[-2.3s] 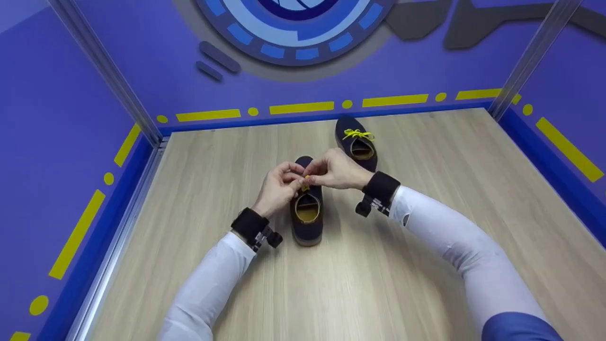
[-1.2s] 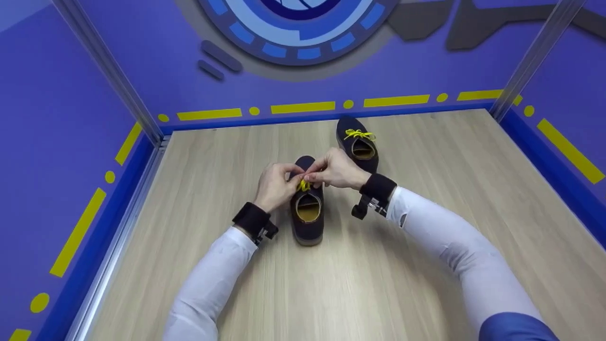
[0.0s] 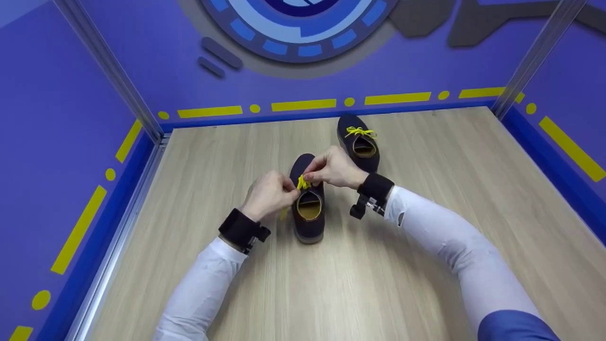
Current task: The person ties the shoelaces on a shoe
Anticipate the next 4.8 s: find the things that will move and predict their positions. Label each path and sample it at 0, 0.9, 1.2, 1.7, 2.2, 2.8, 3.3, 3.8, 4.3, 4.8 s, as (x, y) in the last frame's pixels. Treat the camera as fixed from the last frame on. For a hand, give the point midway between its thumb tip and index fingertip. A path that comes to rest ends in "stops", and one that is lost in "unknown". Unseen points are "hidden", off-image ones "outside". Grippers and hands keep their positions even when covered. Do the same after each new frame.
yellow shoelace: (302, 183) (318, 182) (318, 180) (311, 182) (311, 182) (307, 178) (305, 178) (305, 178) (308, 180) (307, 182)
left hand: (301, 199) (324, 186) (327, 194) (312, 172) (314, 182) (311, 181) (310, 182) (311, 185) stops

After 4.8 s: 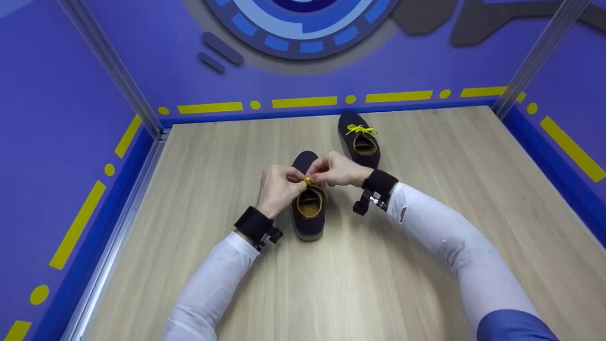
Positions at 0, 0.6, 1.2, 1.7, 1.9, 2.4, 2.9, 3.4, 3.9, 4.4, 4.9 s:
dark navy shoe: (309, 196) (309, 196) (309, 196) (309, 196) (309, 196) (309, 196) (309, 196) (309, 196) (309, 196) (309, 193) (314, 177)
yellow shoelace: (308, 180) (310, 181) (311, 178) (310, 180) (310, 180) (308, 181) (308, 182) (308, 184) (308, 182) (308, 182) (314, 164)
left hand: (309, 185) (313, 187) (316, 184) (311, 179) (308, 177) (303, 181) (297, 188) (294, 188) (297, 188) (304, 194) (310, 180)
right hand: (313, 184) (313, 179) (313, 177) (317, 178) (320, 178) (325, 181) (332, 188) (335, 189) (331, 188) (321, 196) (328, 180)

